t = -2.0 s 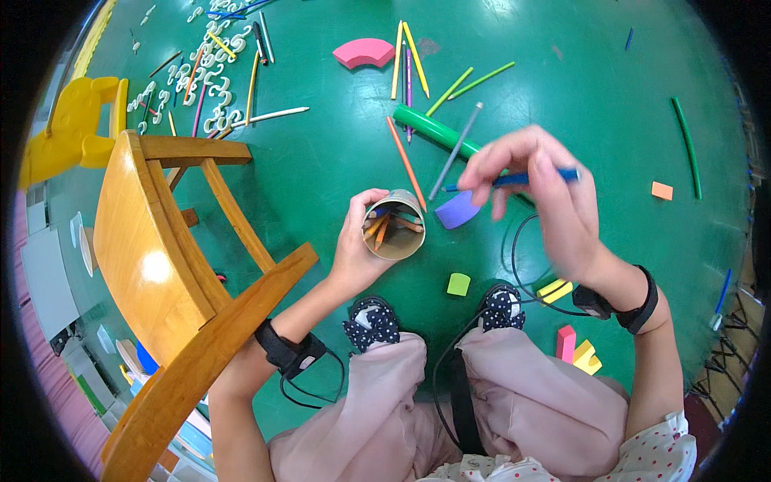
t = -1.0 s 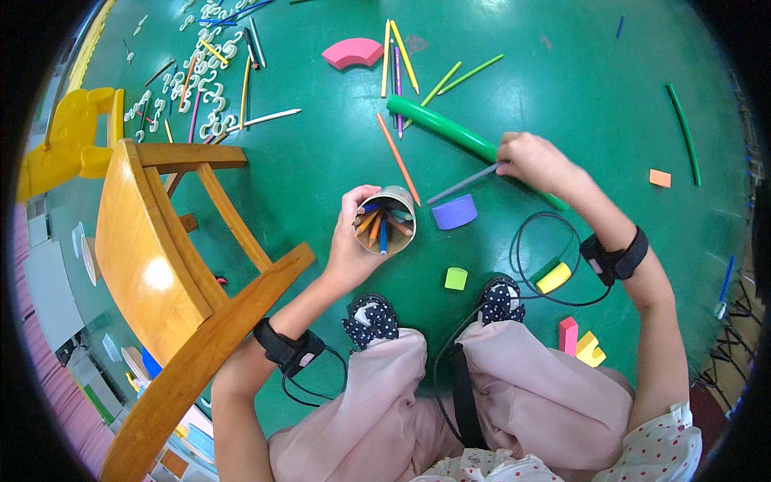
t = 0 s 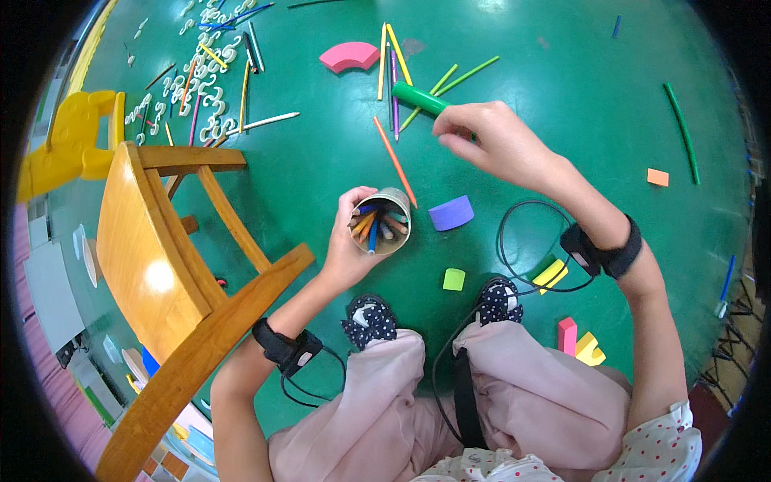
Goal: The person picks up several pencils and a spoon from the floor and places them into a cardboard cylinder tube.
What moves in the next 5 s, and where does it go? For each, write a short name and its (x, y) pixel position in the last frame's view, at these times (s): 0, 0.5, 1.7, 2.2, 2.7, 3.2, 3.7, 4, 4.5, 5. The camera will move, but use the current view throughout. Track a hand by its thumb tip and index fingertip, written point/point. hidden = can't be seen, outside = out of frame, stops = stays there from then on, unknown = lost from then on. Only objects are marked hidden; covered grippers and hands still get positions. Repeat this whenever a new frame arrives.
blue pencil: (373, 235) (370, 241) (380, 242) (374, 248) (378, 239) (384, 246) (383, 243) (379, 251) (390, 251) (389, 241)
thick green plastic tube: (464, 124) (481, 135) (529, 109) (635, 115) stops
green pencil: (466, 76) (466, 76) (466, 76) (450, 89) (452, 169) (368, 230) (369, 230) hidden hidden hidden
lime green pencil: (431, 94) (431, 94) (431, 94) (431, 94) (431, 94) (418, 108) (481, 135) (368, 245) hidden hidden
bright yellow pencil: (400, 57) (400, 57) (400, 57) (400, 57) (400, 57) (400, 57) (400, 57) (400, 57) (392, 59) (413, 79)
right hand: (451, 143)/(441, 135) (436, 181)/(427, 168) (534, 108)/(536, 67) (475, 88)/(472, 83) (389, 230)/(382, 209) (439, 99)/(431, 88) (435, 186)/(438, 182) (404, 255)/(368, 195) (411, 91)/(423, 85) (490, 69)/(488, 71)

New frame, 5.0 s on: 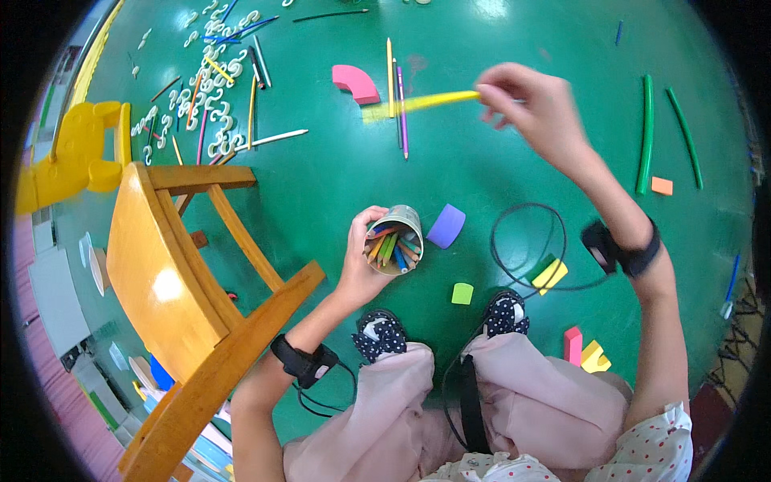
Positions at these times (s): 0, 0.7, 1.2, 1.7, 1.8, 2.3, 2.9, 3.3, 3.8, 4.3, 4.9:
cardboard cylinder tube: (394, 242) (393, 242) (389, 241) (390, 243) (393, 243) (390, 238) (392, 243) (389, 243) (392, 241) (393, 242) (378, 244)
purple pencil: (404, 113) (404, 113) (398, 100) (431, 108) (439, 125) (403, 261) (393, 247) hidden hidden hidden hidden
dark green pencil: (398, 104) (398, 104) (398, 104) (398, 104) (398, 104) (398, 104) (405, 105) (477, 126) hidden hidden hidden
pale yellow pencil: (390, 77) (390, 77) (390, 77) (390, 77) (390, 77) (390, 77) (390, 77) (390, 77) (390, 77) (393, 91) (392, 242)
right hand: (500, 94)/(497, 95) (445, 429)/(422, 413) (401, 139)/(395, 122) (443, 132)/(437, 117) (453, 143)/(431, 141) (399, 288)/(385, 247) (425, 133)/(421, 116) (465, 155)/(468, 145) (417, 183)/(392, 165) (427, 110)/(429, 102) (393, 263)/(392, 239)

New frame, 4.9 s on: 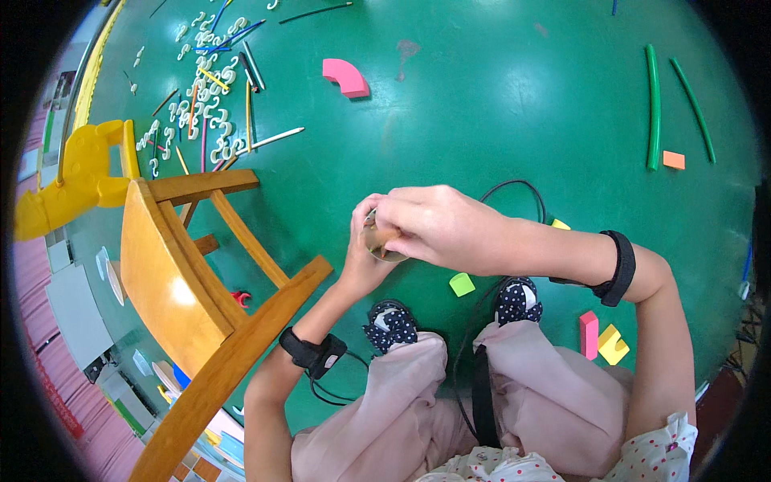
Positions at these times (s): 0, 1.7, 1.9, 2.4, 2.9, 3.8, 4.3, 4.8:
cardboard cylinder tube: (381, 235) (393, 231) (393, 231) (393, 231) (393, 231) (393, 231) (276, 247) (242, 278)
wooden chair: (202, 293) (155, 225) (141, 148) outside (622, 32) outside stops
white pencil: (272, 140) (272, 140) (272, 140) (272, 140) (272, 140) (272, 140) (272, 140) (259, 113)
left hand: (410, 252)/(385, 204) (261, 307)/(241, 284) (222, 286)/(206, 259) (252, 183)/(241, 135) (472, 130)/(470, 97) (383, 281)/(356, 203) (310, 255)/(274, 222) (275, 284)/(236, 256)
right hand: (392, 254)/(389, 230) (41, 206)/(54, 181) unknown

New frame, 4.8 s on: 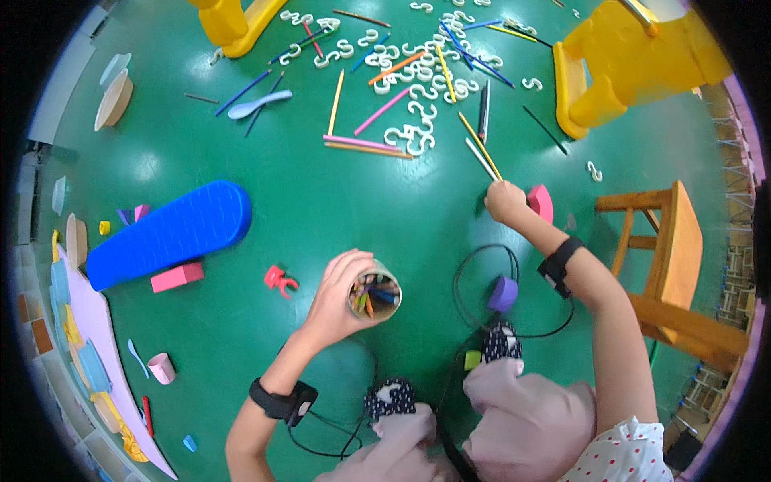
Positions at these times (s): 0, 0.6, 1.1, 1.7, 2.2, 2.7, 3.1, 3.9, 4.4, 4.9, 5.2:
cardboard cylinder tube: (373, 293) (368, 267) stops
blue pencil: hidden hidden hidden hidden hidden hidden hidden (382, 260) (374, 149) (443, 251) (440, 244)
white pencil: (483, 163) (473, 156) (458, 361) hidden hidden hidden hidden hidden hidden hidden hidden
ochre yellow pencil: (479, 145) (479, 145) (479, 145) (479, 138) (476, 153) (342, 267) (371, 242) hidden hidden hidden hidden
left hand: (383, 314)/(375, 263) (389, 291)/(357, 241) (385, 283)/(348, 236) (394, 282)/(356, 235) stops
right hand: (493, 203)/(497, 194) (518, 173)/(521, 170) (507, 268)/(511, 263) (500, 173)/(505, 162) (477, 172)/(482, 164) (392, 280)/(364, 256) (403, 259)/(393, 252) (398, 251)/(395, 239) (440, 215)/(425, 208) (390, 278)/(394, 266) (392, 275)/(396, 258)

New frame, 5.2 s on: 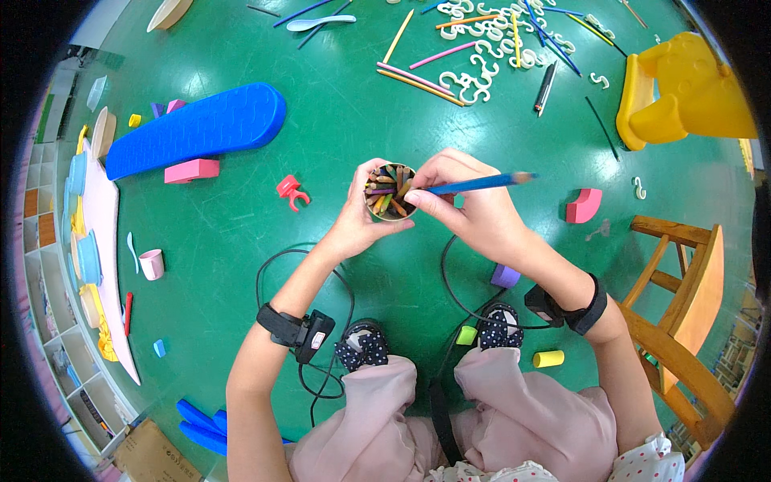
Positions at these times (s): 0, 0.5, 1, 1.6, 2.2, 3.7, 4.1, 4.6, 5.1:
cardboard cylinder tube: (392, 192) (388, 194) (376, 206) (377, 206) (379, 202) (384, 203) (379, 205) (381, 203) (386, 200)
light orange pencil: (420, 88) (420, 88) (417, 88) (423, 106) hidden hidden hidden hidden hidden
black pen: (543, 88) (543, 88) (543, 88) (543, 88) (543, 88) (543, 88) (531, 122) (533, 133) (469, 170)
light grey pencil: (548, 89) (548, 89) (548, 89) (548, 89) (548, 89) (548, 89) (532, 105) (520, 132) (520, 132)
left hand: (410, 225)/(386, 164) (407, 226)/(382, 167) (395, 233)/(371, 176) (402, 232)/(374, 175) (400, 231)/(369, 177) (403, 230)/(375, 173) (399, 233)/(369, 175) (400, 231)/(372, 175) (405, 229)/(378, 173)
right hand: (413, 201)/(422, 185) (444, 168)/(440, 152) (457, 113)/(459, 101) (447, 131)/(446, 114) (411, 228)/(409, 184) (507, 112)/(509, 92) (535, 153)/(543, 140) (542, 148)/(549, 143) (455, 197)/(456, 164)

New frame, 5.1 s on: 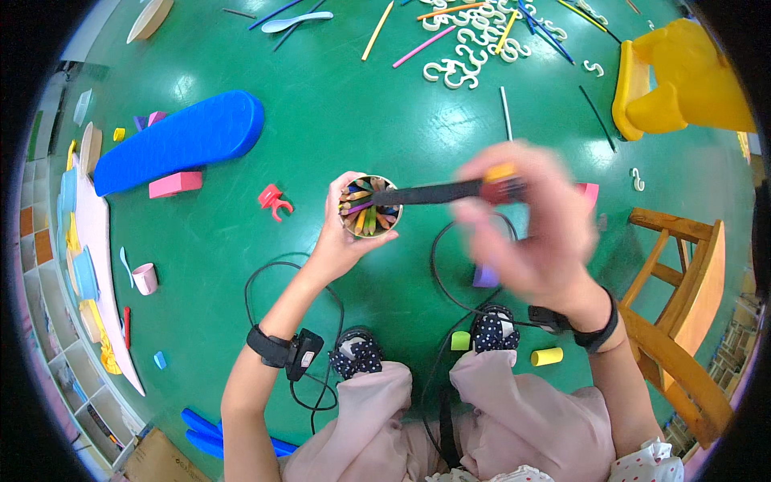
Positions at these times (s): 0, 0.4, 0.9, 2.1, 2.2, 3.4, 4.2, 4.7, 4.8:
cardboard cylinder tube: (370, 206) (368, 206) (364, 207) (363, 205) (372, 204) (375, 195) (372, 197) (359, 161) (346, 127)
black pen: (446, 193) (376, 191) (373, 221) hidden hidden hidden hidden hidden hidden
light grey pencil: (507, 120) (507, 120) (507, 120) (488, 121) (526, 122) (392, 303) (464, 204) hidden hidden
left hand: (391, 236)/(360, 178) (393, 234)/(363, 176) (392, 235)/(364, 176) (391, 235)/(359, 178) (395, 233)/(364, 175) (391, 233)/(357, 174) (397, 231)/(361, 171) (372, 176)/(335, 126) (361, 141)/(320, 96)
right hand: (435, 216)/(433, 181) (393, 233)/(385, 219) (385, 231)/(371, 201) (531, 123)/(534, 120) (550, 108)/(544, 103) (411, 322)/(412, 314) (391, 223)/(400, 189) (444, 186)/(435, 164) (479, 149)/(475, 128)

